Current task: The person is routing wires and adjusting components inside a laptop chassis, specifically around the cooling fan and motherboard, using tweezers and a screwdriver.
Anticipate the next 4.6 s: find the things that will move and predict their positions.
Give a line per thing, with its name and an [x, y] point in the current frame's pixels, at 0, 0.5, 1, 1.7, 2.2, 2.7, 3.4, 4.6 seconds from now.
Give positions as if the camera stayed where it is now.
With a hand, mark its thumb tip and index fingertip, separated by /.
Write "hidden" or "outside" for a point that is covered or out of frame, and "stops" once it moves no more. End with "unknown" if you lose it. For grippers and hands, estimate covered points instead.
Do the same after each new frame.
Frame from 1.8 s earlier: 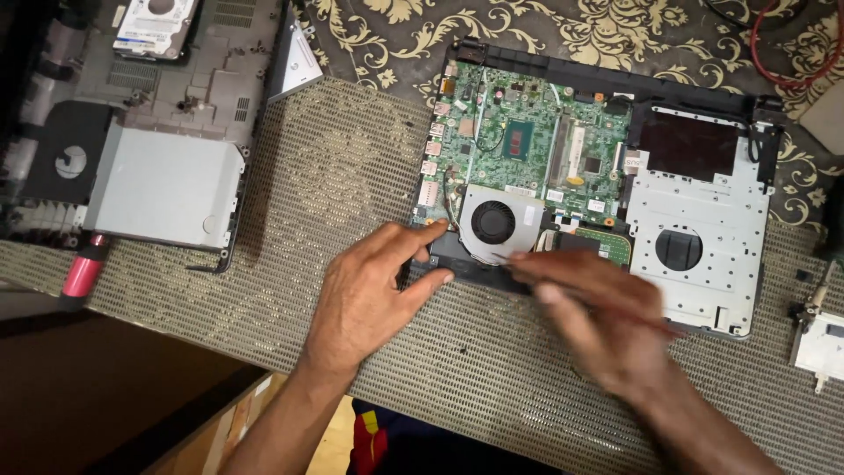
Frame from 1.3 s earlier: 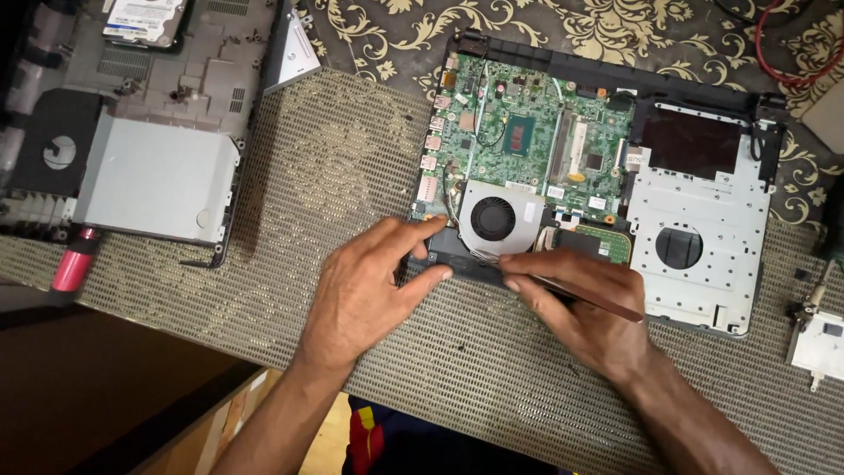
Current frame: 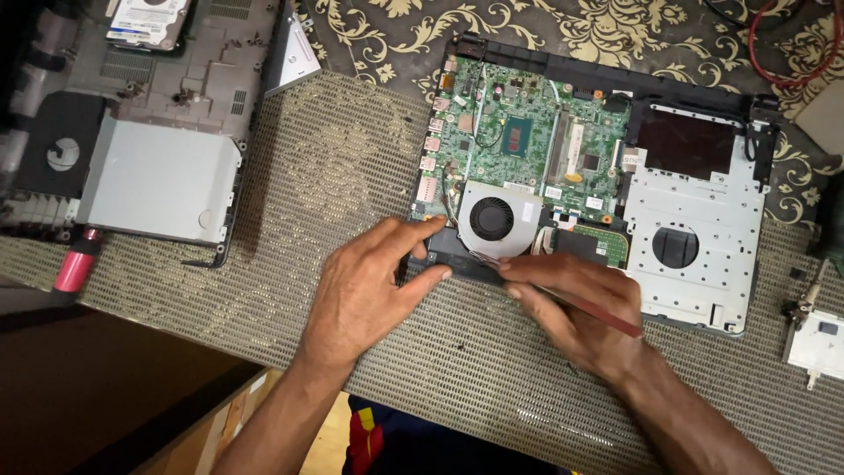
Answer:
metal tweezers: [562, 294] [576, 290] [552, 292] [557, 291] [557, 292] [564, 289] [583, 315] [606, 389]
right hand: [510, 294]/[511, 273] [520, 296]/[527, 269] [501, 293]/[508, 272] [511, 292]/[516, 275] [512, 294]/[515, 276] [514, 288]/[518, 270] [567, 302]/[536, 279] unknown

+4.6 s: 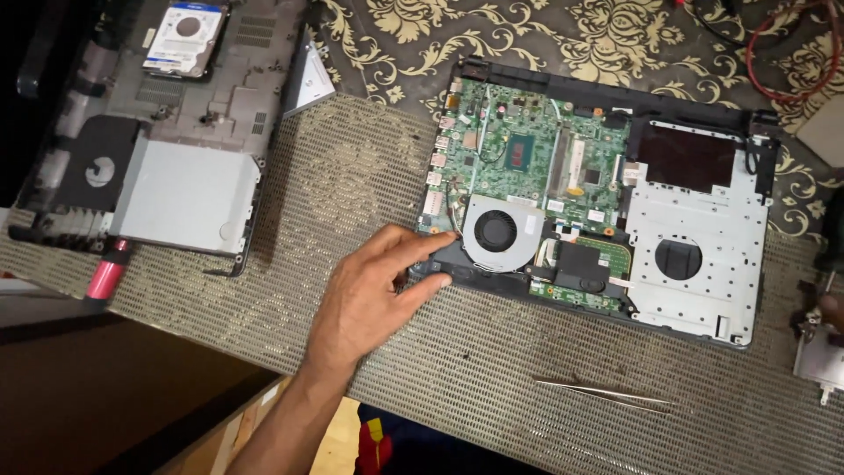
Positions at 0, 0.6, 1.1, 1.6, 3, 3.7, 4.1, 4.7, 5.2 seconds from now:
green-handled screwdriver: hidden hidden [743, 326] [669, 317] [644, 355] [693, 351] [674, 346] [654, 336] [735, 321]
left hand: [441, 282]/[450, 238] [442, 284]/[451, 236] [476, 313]/[478, 279] [522, 354]/[524, 333] [503, 336]/[511, 337] [503, 344]/[490, 334] [515, 358]/[503, 344] [509, 353]/[498, 341] [449, 287]/[445, 228]

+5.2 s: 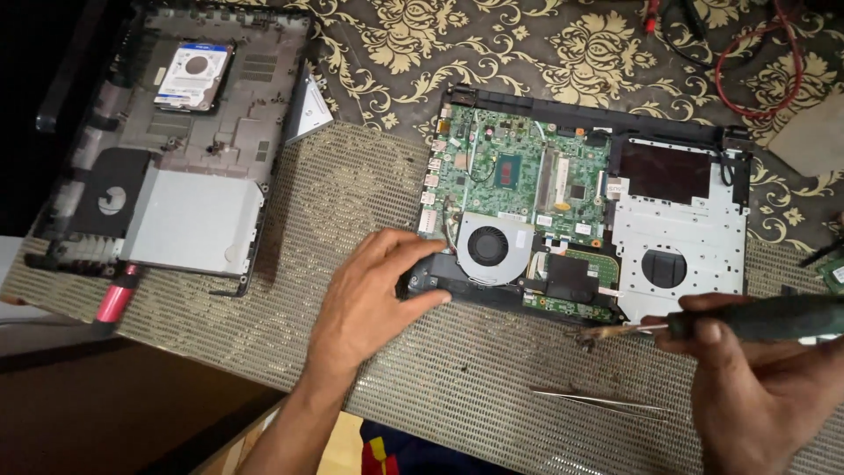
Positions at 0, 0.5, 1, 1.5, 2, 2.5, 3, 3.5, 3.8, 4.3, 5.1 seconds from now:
metal tweezers: [596, 398] [596, 398] [596, 398] [596, 398] [596, 398] [596, 398] [596, 398] [588, 392] [680, 394] [555, 272] [561, 270]
green-handled screwdriver: [712, 323] [656, 254] [586, 277] [571, 273] [573, 274] [765, 220] [808, 285] [772, 292] stops
right hand: [705, 318]/[767, 283] [611, 263]/[752, 201] [585, 304]/[619, 247] [529, 295]/[536, 278] [531, 294]/[535, 278] [727, 282]/[754, 269] [767, 333]/[791, 331] [608, 421]/[597, 397] [642, 425]/[671, 335] [539, 288]/[530, 275] [535, 288]/[530, 278]

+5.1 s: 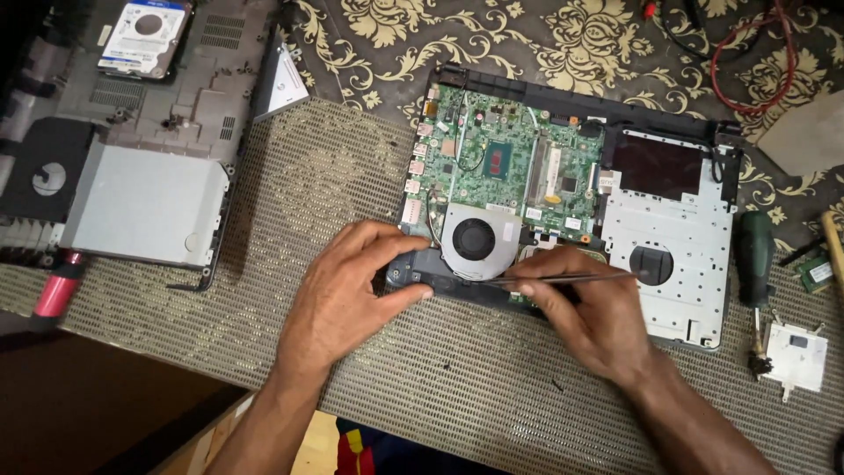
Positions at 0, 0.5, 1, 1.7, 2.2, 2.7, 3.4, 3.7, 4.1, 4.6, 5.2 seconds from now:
metal tweezers: [557, 278] [528, 299] [499, 303] [485, 281] [508, 310] [497, 317] [523, 283] [524, 285] [531, 283] [528, 285] [515, 290]
left hand: [427, 299]/[421, 244] [429, 299]/[423, 247] [430, 302]/[423, 245] [427, 299]/[421, 249] [427, 301]/[422, 246] [426, 298]/[420, 245] [426, 294]/[424, 247] [447, 301]/[452, 277] [447, 293]/[452, 282] [447, 291]/[451, 284] [451, 289]/[459, 284]
right hand: [522, 289]/[517, 277] [494, 308]/[497, 289] [491, 308]/[499, 293] [474, 296]/[471, 285] [487, 315]/[477, 310] [482, 314]/[466, 300] [491, 291]/[481, 278] [490, 296]/[483, 279] [502, 296]/[500, 281] [493, 285]/[493, 280] [477, 296]/[484, 288]

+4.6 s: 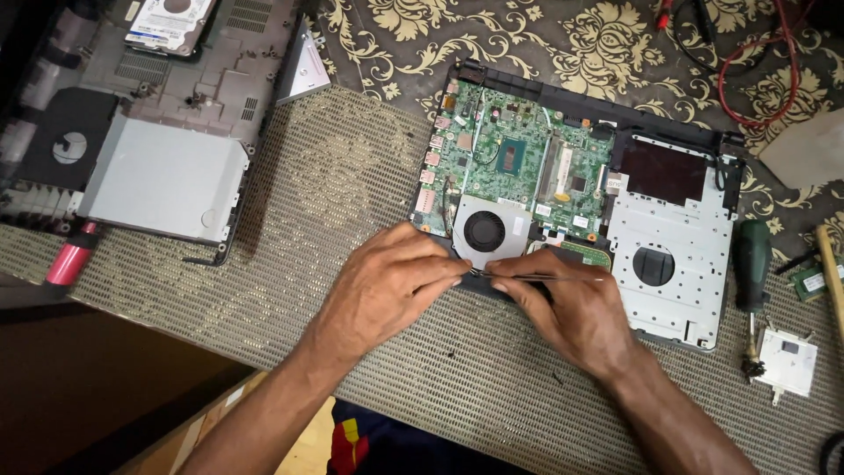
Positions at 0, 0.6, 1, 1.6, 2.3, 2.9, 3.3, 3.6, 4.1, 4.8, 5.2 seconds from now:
metal tweezers: [541, 277] [526, 281] [555, 273] [532, 278] [536, 279] [530, 284] [632, 258] [661, 274] [509, 281] stops
left hand: [456, 283]/[461, 276] [462, 280]/[470, 276] [458, 283]/[466, 279] [455, 280]/[455, 264] [455, 278]/[458, 268] [458, 281]/[471, 277] [458, 288]/[468, 267] [458, 285]/[470, 261] [460, 284]/[466, 267] stops
right hand: [503, 278]/[503, 273] [487, 288]/[494, 281] [516, 281]/[513, 274] [496, 281]/[499, 275] [500, 275]/[503, 273] [501, 288]/[499, 283] [601, 277]/[669, 196] [635, 299]/[635, 243] [496, 296]/[509, 273] [500, 286]/[498, 266] [502, 283]/[506, 273]

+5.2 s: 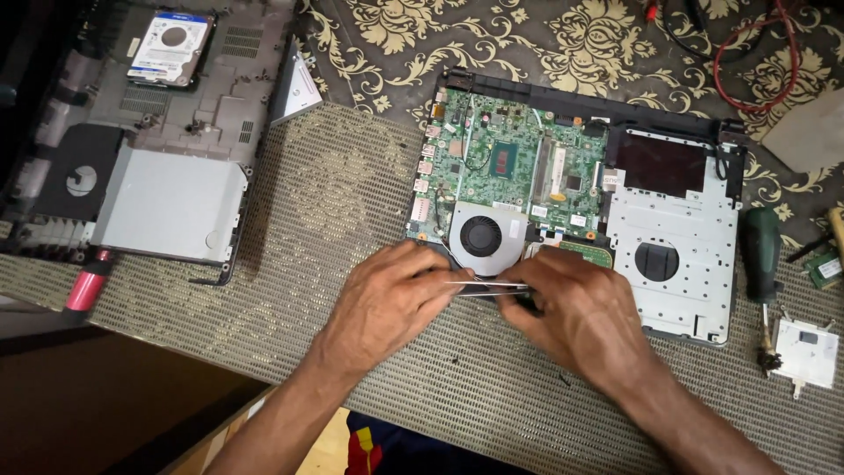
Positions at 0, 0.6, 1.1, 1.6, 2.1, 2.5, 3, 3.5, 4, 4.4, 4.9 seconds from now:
metal tweezers: [509, 288] [500, 285] [504, 287] [504, 282] [496, 287] [514, 270] [583, 267] [692, 232] [544, 289] [529, 291] [525, 279]
left hand: [462, 293]/[466, 275] [459, 295]/[468, 277] [460, 297]/[470, 274] [444, 276]/[443, 224] [432, 261]/[437, 242] [443, 255]/[438, 244] [444, 257]/[437, 235] [443, 256]/[439, 235] [444, 257]/[439, 237] [441, 254]/[439, 238] [438, 253]/[437, 238]
right hand: [502, 288]/[506, 277] [501, 285]/[507, 278] [500, 296]/[500, 279] [496, 289]/[492, 275] [484, 296]/[501, 291] [499, 292]/[505, 267] [578, 266]/[662, 199] [673, 238]/[634, 240] [505, 295]/[504, 272] [490, 289]/[483, 277] [496, 278]/[484, 269]

